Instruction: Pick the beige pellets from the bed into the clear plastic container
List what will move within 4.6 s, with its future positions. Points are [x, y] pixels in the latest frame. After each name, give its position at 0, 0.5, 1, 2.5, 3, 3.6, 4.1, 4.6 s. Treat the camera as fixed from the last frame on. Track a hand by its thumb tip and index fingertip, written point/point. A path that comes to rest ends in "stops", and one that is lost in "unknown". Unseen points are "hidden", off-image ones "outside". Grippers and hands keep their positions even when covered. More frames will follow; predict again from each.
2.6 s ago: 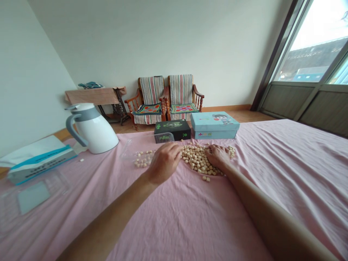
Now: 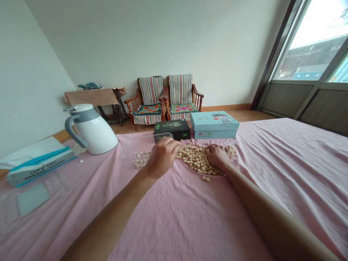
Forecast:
left hand: [177, 148]/[181, 147] [185, 162]/[188, 166] [180, 155]/[185, 154] [184, 153]/[186, 153] [190, 169]/[193, 171] [169, 143]/[173, 140] [190, 167]/[193, 168] [176, 149]/[180, 145]

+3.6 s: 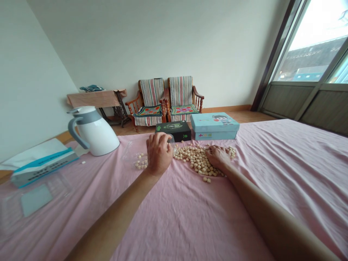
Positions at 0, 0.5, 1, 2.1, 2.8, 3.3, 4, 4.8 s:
beige pellet: hidden hidden hidden [197, 179] [196, 183] [191, 164] [148, 143] hidden
left hand: [170, 144]/[174, 141] [192, 168]/[195, 169] [177, 150]/[181, 146] [194, 166]/[197, 166] [196, 177]/[197, 174] [187, 165]/[191, 166] [153, 142]/[155, 140] [144, 164]/[145, 165]
right hand: [207, 150]/[209, 149] [208, 151]/[209, 149] [207, 150]/[209, 149] [207, 150]/[209, 150] [207, 150]/[209, 149] [207, 151]/[209, 149] [207, 151]/[209, 149] [209, 143]/[209, 147]

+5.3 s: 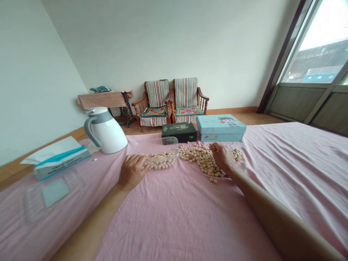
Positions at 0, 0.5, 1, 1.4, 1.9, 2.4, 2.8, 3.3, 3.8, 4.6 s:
clear plastic container: [156, 154] [155, 152] [155, 152] [155, 152] [155, 152] [154, 151] [155, 152] [155, 152] [154, 152] [147, 151]
left hand: [148, 163]/[147, 161] [151, 163]/[149, 160] [138, 164]/[133, 152] [139, 166]/[136, 154] [147, 161]/[149, 158] [146, 160]/[148, 159] [146, 160]/[148, 158] [146, 161]/[148, 158] [143, 160]/[145, 159] [136, 158]/[138, 158]
right hand: [212, 145]/[211, 151] [216, 139]/[213, 146] [190, 142]/[185, 143] [190, 142]/[189, 143] [188, 142]/[188, 144] [181, 135]/[178, 137] [187, 142]/[185, 143] [180, 136]/[177, 137] [184, 142]/[180, 142] [177, 147]/[175, 148]

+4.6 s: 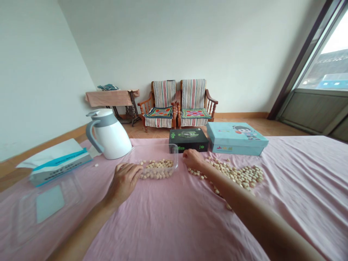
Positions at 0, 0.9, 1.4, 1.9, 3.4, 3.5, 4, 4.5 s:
left hand: [141, 172]/[143, 171] [142, 175]/[145, 167] [128, 165]/[132, 158] [139, 168]/[143, 166] [139, 168]/[140, 172] stops
right hand: [187, 158]/[184, 158] [189, 160]/[184, 159] [190, 162]/[187, 161] [182, 148]/[177, 147] [192, 171]/[188, 173] [193, 168]/[189, 169] [182, 150]/[177, 149] [192, 161]/[188, 163]

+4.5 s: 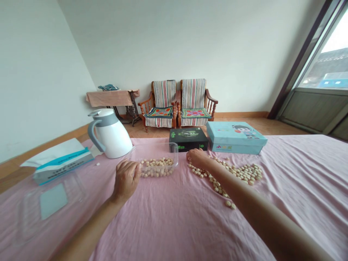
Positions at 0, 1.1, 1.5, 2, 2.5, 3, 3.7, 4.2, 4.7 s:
right hand: [193, 160]/[189, 162] [202, 158]/[201, 160] [198, 151]/[195, 152] [195, 152]/[188, 153] [200, 160]/[195, 161] [194, 151]/[189, 150] [203, 161]/[198, 161] [182, 148]/[178, 146] [196, 160]/[191, 161]

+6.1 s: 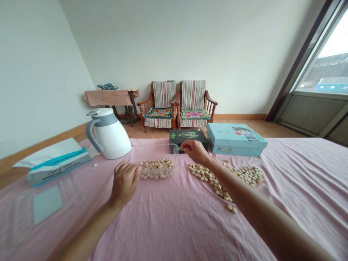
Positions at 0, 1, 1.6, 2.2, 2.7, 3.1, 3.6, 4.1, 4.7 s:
clear plastic container: [154, 162] [154, 162] [154, 162] [153, 162] [154, 161] [154, 162] [155, 162] [155, 162] [142, 167]
left hand: [140, 169]/[140, 173] [139, 170]/[140, 174] [140, 169]/[141, 173] [140, 170]/[140, 174] [139, 170]/[140, 174] [139, 170]/[140, 174] [140, 169]/[141, 174] [141, 171]/[143, 169] [145, 179]/[143, 181]
right hand: [186, 150]/[181, 151] [184, 151]/[179, 151] [195, 158]/[191, 159] [192, 160]/[188, 161] [186, 152]/[183, 151] [184, 149]/[178, 149] [202, 168]/[198, 168] [184, 149]/[180, 149] [212, 149]/[208, 149]

